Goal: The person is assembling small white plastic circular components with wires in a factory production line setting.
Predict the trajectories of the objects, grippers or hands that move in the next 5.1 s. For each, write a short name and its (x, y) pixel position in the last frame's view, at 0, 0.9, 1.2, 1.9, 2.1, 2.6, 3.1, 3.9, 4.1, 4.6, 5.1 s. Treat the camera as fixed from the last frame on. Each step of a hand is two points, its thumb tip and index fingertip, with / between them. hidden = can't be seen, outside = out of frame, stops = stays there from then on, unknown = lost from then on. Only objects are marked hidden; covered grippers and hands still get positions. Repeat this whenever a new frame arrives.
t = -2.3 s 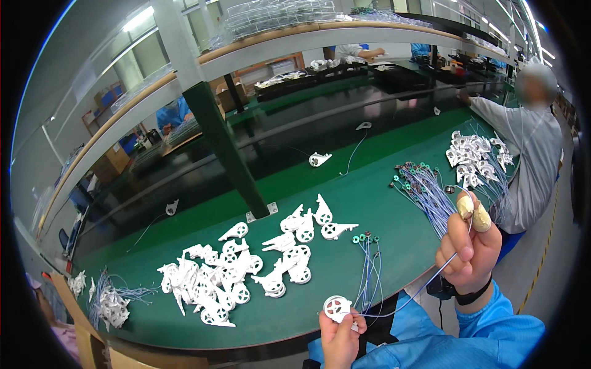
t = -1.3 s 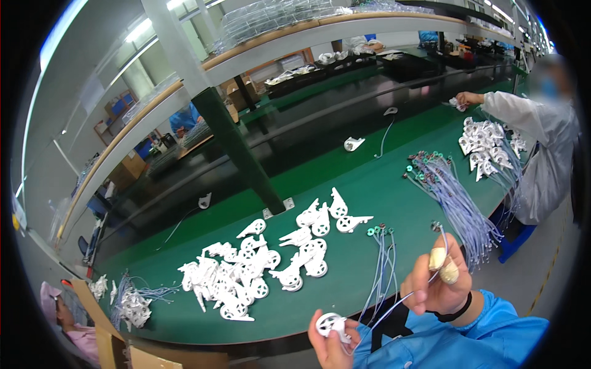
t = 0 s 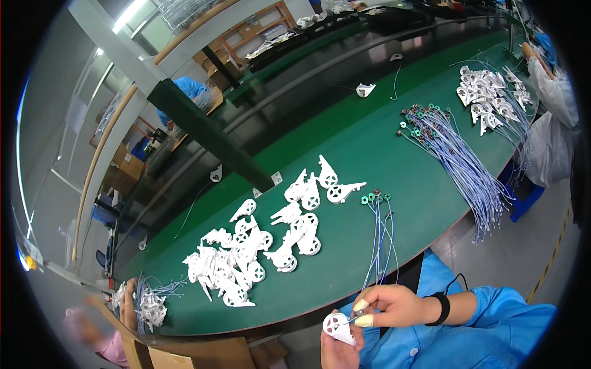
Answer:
white plastic wheel housing: (338, 327) (346, 313) (346, 311) (345, 311) (344, 311) (344, 313) (346, 313) (334, 312) (329, 315) (326, 312) (302, 324)
blue wire with small round end: (354, 318) (349, 317) (349, 318) (347, 320) (346, 319) hidden hidden (331, 313) (328, 313) hidden hidden
left hand: (324, 334)/(336, 316) (339, 321)/(342, 302) (336, 319)/(340, 302) (334, 318)/(342, 301) (339, 318)/(346, 302) (339, 319)/(343, 305) (343, 321)/(345, 306) (318, 318)/(339, 310) (312, 318)/(337, 315) (320, 322)/(331, 309) (297, 330)/(313, 323)
right hand: (364, 321)/(357, 308) (362, 319)/(353, 308) (356, 319)/(353, 307) (356, 318)/(350, 307) (357, 317)/(348, 307) (361, 313)/(346, 310) (360, 318)/(350, 311) (350, 317)/(338, 307) (359, 310)/(342, 300) (343, 321)/(329, 313) (311, 330)/(293, 313)

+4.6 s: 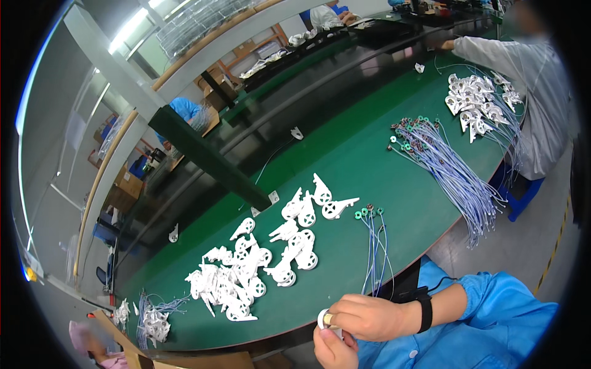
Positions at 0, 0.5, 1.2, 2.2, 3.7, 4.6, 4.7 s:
white plastic wheel housing: (327, 321) (304, 332) (338, 103) stops
white plastic wheel housing: (294, 246) (294, 246) (294, 246) (296, 246) (364, 305) (368, 340) (368, 342)
blue wire with small round end: hidden hidden hidden (441, 230) (449, 256) (355, 304) (356, 305)
left hand: (321, 331)/(332, 319) (300, 339)/(315, 332) (303, 311)/(301, 305) (298, 255)/(290, 241) (375, 311)/(367, 299) (377, 342)/(380, 330) (377, 345)/(378, 333)
right hand: (343, 329)/(330, 321) (312, 338)/(295, 322) (377, 172)/(380, 173) (467, 171)/(463, 174) (484, 160)/(472, 158) (396, 304)/(386, 305) (392, 304)/(383, 305)

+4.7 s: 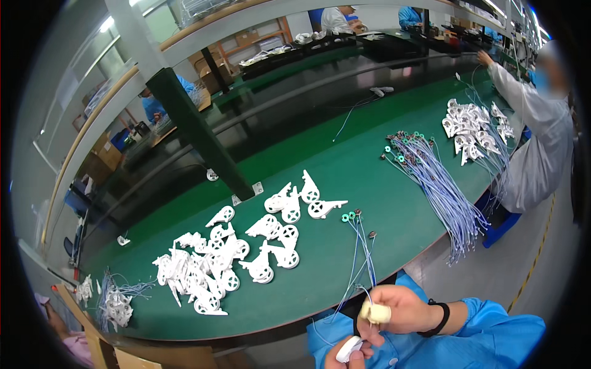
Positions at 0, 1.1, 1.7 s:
white plastic wheel housing: (349, 349) (343, 325) (341, 319)
left hand: (357, 352)/(358, 340) (340, 337)/(340, 318) (340, 330)/(337, 313)
right hand: (377, 311)/(368, 311) (356, 332)/(349, 320) (352, 328)/(349, 313)

